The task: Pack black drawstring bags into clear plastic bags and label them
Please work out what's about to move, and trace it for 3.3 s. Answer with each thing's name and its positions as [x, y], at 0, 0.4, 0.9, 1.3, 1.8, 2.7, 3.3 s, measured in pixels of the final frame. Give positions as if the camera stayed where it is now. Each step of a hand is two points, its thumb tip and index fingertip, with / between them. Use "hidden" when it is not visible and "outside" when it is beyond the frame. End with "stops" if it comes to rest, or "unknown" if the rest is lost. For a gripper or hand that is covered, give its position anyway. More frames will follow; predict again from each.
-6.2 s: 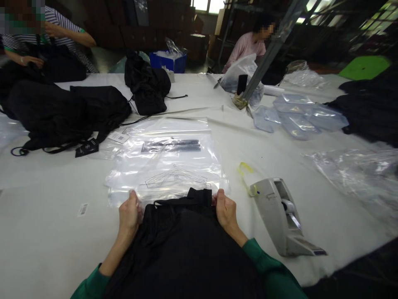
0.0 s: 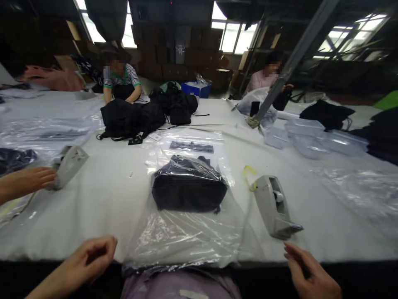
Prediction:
black drawstring bag: [188, 185] [188, 185] [188, 183] [185, 179] [186, 180] [188, 176] [194, 178]
clear plastic bag: [188, 207] [189, 203] [188, 198] [185, 198] [186, 197] [189, 180] [193, 181]
left hand: [117, 252]/[108, 265] [173, 224]/[191, 221] [175, 224]/[188, 218] [168, 228]/[181, 218] [183, 228]/[192, 215] [165, 196]/[164, 197] [165, 183]/[170, 181]
right hand: [286, 251]/[282, 240] [217, 223]/[201, 221] [210, 214]/[197, 213] [205, 214]/[198, 207] [213, 224]/[210, 230] [233, 198]/[232, 204] [229, 180]/[227, 182]

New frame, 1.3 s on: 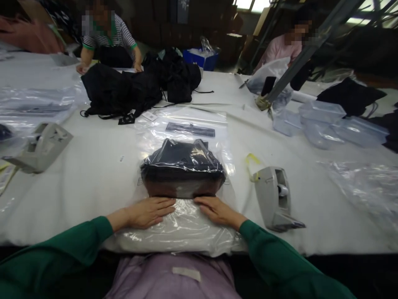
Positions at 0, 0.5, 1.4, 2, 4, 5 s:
black drawstring bag: [182, 169] [183, 171] [185, 167] [191, 170] hidden [181, 174]
clear plastic bag: [182, 188] [182, 188] [186, 171] [190, 172] hidden [182, 176]
left hand: [161, 220]/[175, 210] [177, 223]/[188, 209] [156, 191]/[155, 192] [156, 176]/[163, 174] unknown
right hand: [201, 209]/[194, 200] [210, 222]/[206, 227] [235, 197]/[233, 203] [233, 175]/[230, 177] [306, 246]/[292, 249] [210, 181]/[213, 184]

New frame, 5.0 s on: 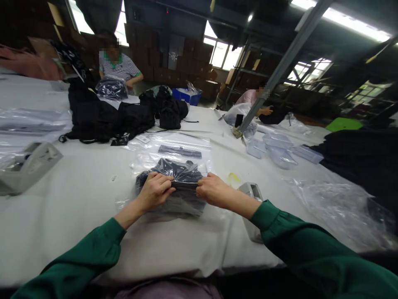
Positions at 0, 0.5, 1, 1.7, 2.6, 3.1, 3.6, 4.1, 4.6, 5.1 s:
black drawstring bag: [173, 188] [170, 177] [178, 182] [169, 184] hidden hidden hidden [160, 186] [158, 187] [160, 183]
clear plastic bag: [173, 190] [170, 177] [178, 184] [170, 186] hidden hidden hidden [161, 189] [159, 189] [160, 185]
left hand: [172, 187]/[168, 189] [171, 180]/[166, 180] [173, 185]/[168, 184] [142, 191]/[140, 190] unknown

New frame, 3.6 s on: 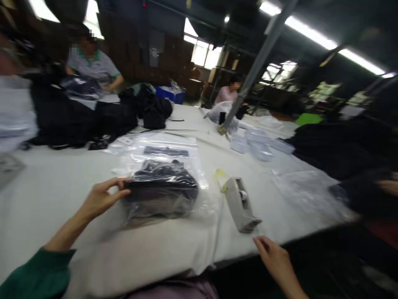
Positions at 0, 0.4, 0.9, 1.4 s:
right hand: [250, 236]/[250, 242] [135, 209]/[140, 211] [132, 188]/[141, 186] [141, 178]/[145, 173]

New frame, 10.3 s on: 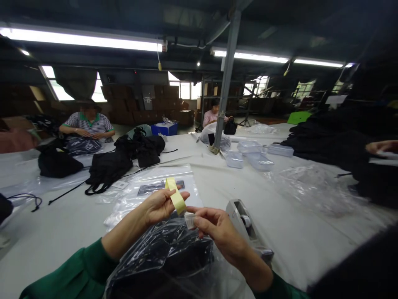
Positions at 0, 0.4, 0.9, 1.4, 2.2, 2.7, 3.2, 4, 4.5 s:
white barcode label: [190, 220] [174, 237] [177, 223] [181, 224] [183, 219] [173, 218] [171, 191] [163, 200] [157, 206]
yellow label backing strip: [176, 196] [177, 213] [182, 215] [176, 210] [178, 218] [171, 219] [168, 208] [157, 219] [147, 218]
left hand: [177, 192]/[178, 185] [171, 197]/[178, 201] [180, 225]/[175, 213] [171, 214]/[170, 215] [164, 220]/[164, 208] [151, 224]/[155, 208] [156, 213]/[149, 202] [149, 214]/[147, 219] [141, 213]/[140, 217]
right hand: [194, 219]/[193, 226] [178, 230]/[176, 237] [181, 221]/[181, 226] [186, 222]/[185, 227] [187, 217]/[185, 222] [176, 216]/[176, 219] [165, 214]/[175, 196] [169, 217]/[167, 202] [164, 221]/[161, 209]

